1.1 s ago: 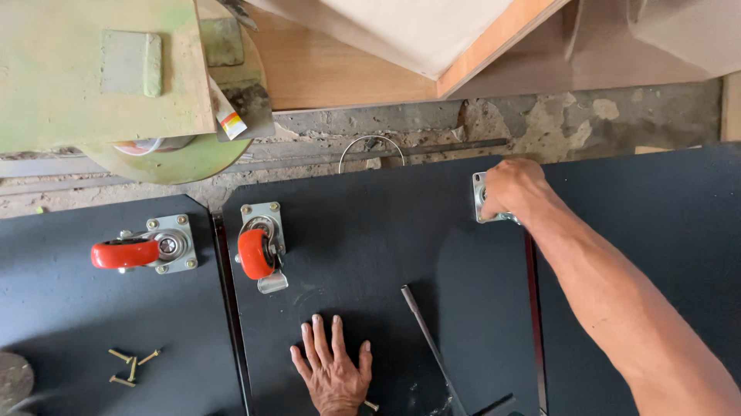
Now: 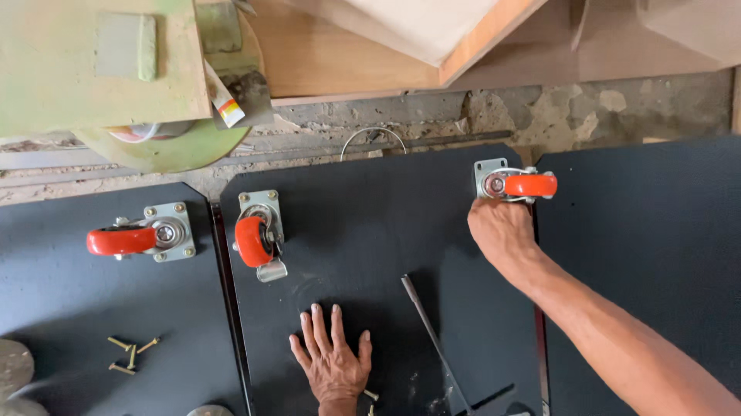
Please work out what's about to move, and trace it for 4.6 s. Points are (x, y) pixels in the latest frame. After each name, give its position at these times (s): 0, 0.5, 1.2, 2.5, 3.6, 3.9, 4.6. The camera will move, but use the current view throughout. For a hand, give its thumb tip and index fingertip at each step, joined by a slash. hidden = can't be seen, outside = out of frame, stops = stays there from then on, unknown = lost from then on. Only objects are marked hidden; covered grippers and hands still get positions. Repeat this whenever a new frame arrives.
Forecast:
T-handle socket wrench: (439, 350) (439, 350) (444, 354) (630, 199) (598, 216) (597, 217) (621, 203)
right hand: (498, 215)/(491, 219) (492, 216)/(489, 230) (449, 344)/(437, 334) (619, 229)/(592, 237) (623, 218)/(618, 169) (584, 210)/(672, 174) (721, 237)/(734, 193)

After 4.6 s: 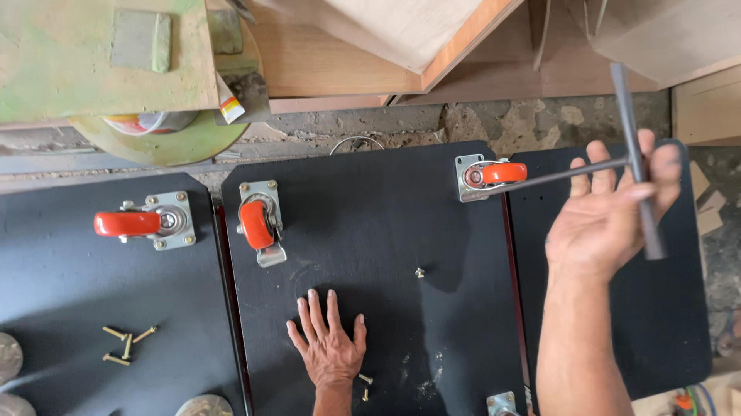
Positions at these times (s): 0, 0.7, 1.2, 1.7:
T-handle socket wrench: (575, 172) (602, 186) (567, 186) (549, 179)
right hand: (647, 186)/(656, 156) (681, 163)/(663, 154) (632, 173)/(625, 176) (575, 184)/(575, 181)

